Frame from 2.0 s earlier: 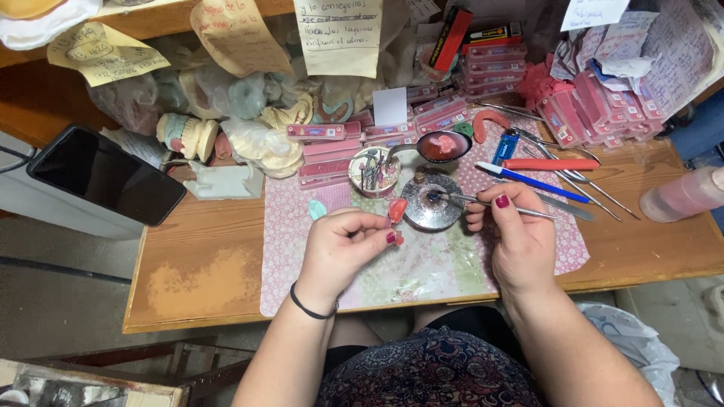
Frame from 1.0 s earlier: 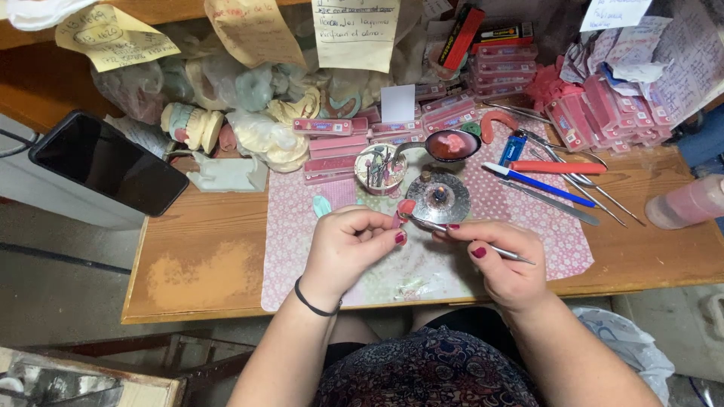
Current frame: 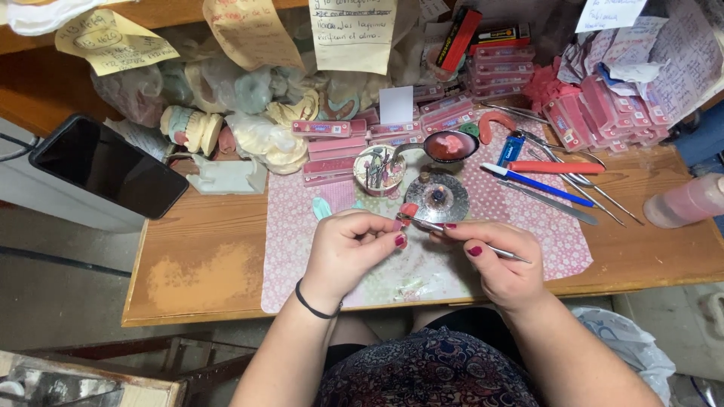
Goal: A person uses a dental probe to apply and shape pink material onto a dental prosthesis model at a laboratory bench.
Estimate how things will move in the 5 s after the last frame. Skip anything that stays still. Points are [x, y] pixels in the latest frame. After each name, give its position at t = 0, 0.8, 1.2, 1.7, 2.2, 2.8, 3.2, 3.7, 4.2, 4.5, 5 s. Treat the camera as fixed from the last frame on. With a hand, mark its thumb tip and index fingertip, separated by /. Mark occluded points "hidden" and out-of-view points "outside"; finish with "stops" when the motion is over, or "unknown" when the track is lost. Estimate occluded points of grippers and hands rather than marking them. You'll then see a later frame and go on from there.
metal dental wax probe: [466, 237] [470, 239] [498, 209] [499, 209] [499, 210] [500, 210] [472, 239] stops
right hand: [465, 243]/[447, 233] [468, 245]/[449, 233] [500, 201]/[479, 199] [501, 199]/[483, 198] [503, 199]/[484, 199] [504, 202]/[485, 200] [471, 241]/[446, 233] stops

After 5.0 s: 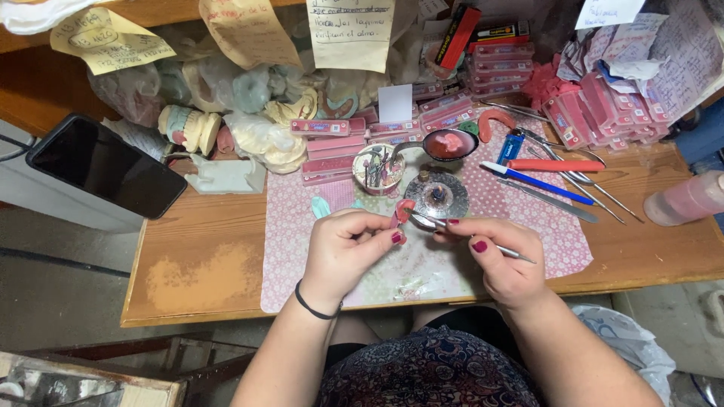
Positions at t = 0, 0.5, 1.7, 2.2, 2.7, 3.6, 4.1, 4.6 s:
metal dental wax probe: [471, 237] [470, 239] [515, 173] [492, 205] [481, 220] [468, 240] [469, 240] [471, 232]
right hand: [468, 242]/[445, 232] [468, 238]/[446, 227] [512, 164]/[498, 162] [496, 199]/[478, 196] [478, 218]/[463, 213] [468, 245]/[450, 231] [473, 245]/[456, 231] [471, 238]/[454, 223]

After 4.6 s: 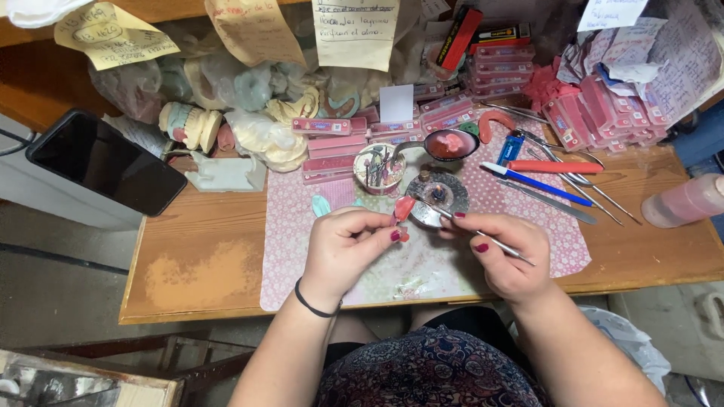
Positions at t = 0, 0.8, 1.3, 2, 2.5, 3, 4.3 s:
metal dental wax probe: [473, 231] [468, 238] [467, 243] [466, 237] [471, 232] [469, 234] [535, 192]
right hand: [473, 237]/[455, 222] [470, 246]/[456, 227] [467, 250]/[449, 232] [468, 250]/[452, 230] [466, 245]/[452, 227] [466, 244]/[451, 224] [532, 189]/[526, 179]

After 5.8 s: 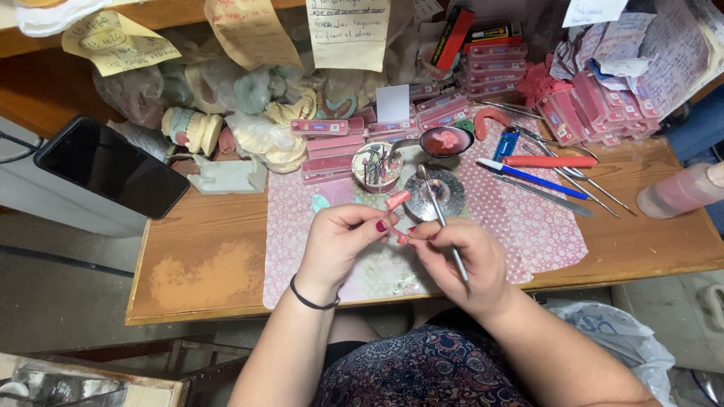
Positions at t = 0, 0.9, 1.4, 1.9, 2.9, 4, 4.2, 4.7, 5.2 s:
pink dental prosthesis: [395, 217] [401, 235] [403, 246] [402, 247] [396, 239] stops
metal dental wax probe: [443, 224] [466, 229] [439, 226] [436, 235] [516, 190] [494, 186] [493, 186] [469, 220] [467, 226]
left hand: [390, 218]/[392, 215] [389, 226]/[397, 217] [395, 232]/[406, 226] [397, 233]/[407, 229] [389, 226]/[397, 219] [380, 222]/[388, 230] stops
right hand: [415, 243]/[433, 245] [421, 249]/[454, 230] [412, 260]/[436, 250] [409, 258]/[428, 256] [501, 191]/[491, 175] [505, 181]/[486, 178] [502, 182]/[484, 178] [474, 215]/[461, 211] [468, 224]/[457, 220]

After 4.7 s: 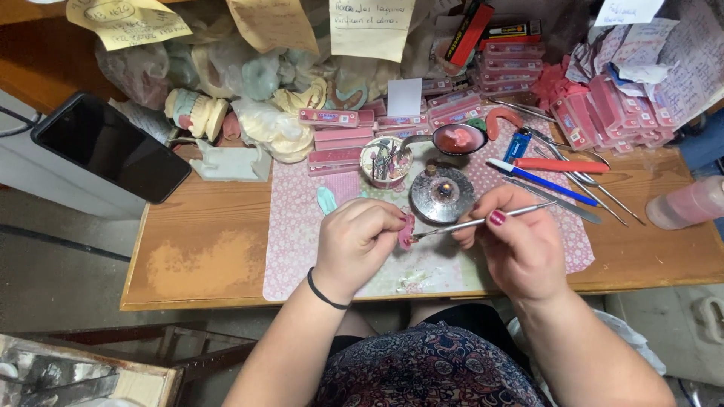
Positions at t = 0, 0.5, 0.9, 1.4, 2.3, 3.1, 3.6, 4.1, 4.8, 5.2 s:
pink dental prosthesis: [406, 232] [407, 232] [407, 232] [407, 232] [402, 229] [403, 228] [404, 229] [403, 227] [424, 204] [413, 207]
metal dental wax probe: [484, 220] [483, 226] [481, 227] [482, 231] [506, 192] [536, 177] [544, 169] [506, 197] stops
left hand: [393, 220]/[399, 230] [395, 221]/[401, 228] [395, 222]/[403, 228] [394, 222]/[402, 228] [395, 214]/[407, 210] [398, 216]/[406, 211] [400, 215]/[405, 215] [399, 219]/[403, 222] [427, 191]/[426, 185] [417, 190]/[416, 187]
right hand: [490, 216]/[476, 211] [485, 224]/[473, 220] [486, 225]/[469, 222] [490, 228]/[473, 224] [513, 186]/[492, 182] [543, 172]/[524, 167] [544, 165]/[532, 156] [514, 189]/[488, 186] stops

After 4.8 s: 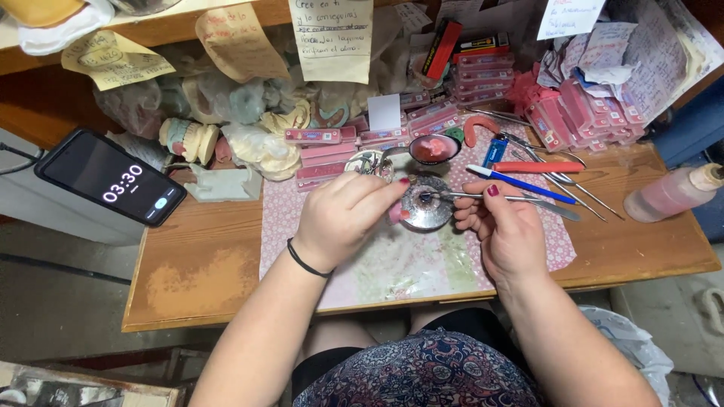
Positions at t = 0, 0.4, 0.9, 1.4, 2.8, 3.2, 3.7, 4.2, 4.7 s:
pink dental prosthesis: [397, 210] [389, 214] [385, 220] stops
metal dental wax probe: [484, 197] [484, 197] [481, 197] [481, 197] [459, 225] stops
left hand: [398, 199]/[398, 192] [391, 198]/[392, 195] [388, 197]/[380, 202] [392, 198]/[383, 204] stops
right hand: [490, 189]/[467, 189] [491, 188]/[469, 188] [492, 189]/[470, 189] [492, 190]/[472, 189] [461, 225]/[444, 222] [461, 227]/[445, 223] stops

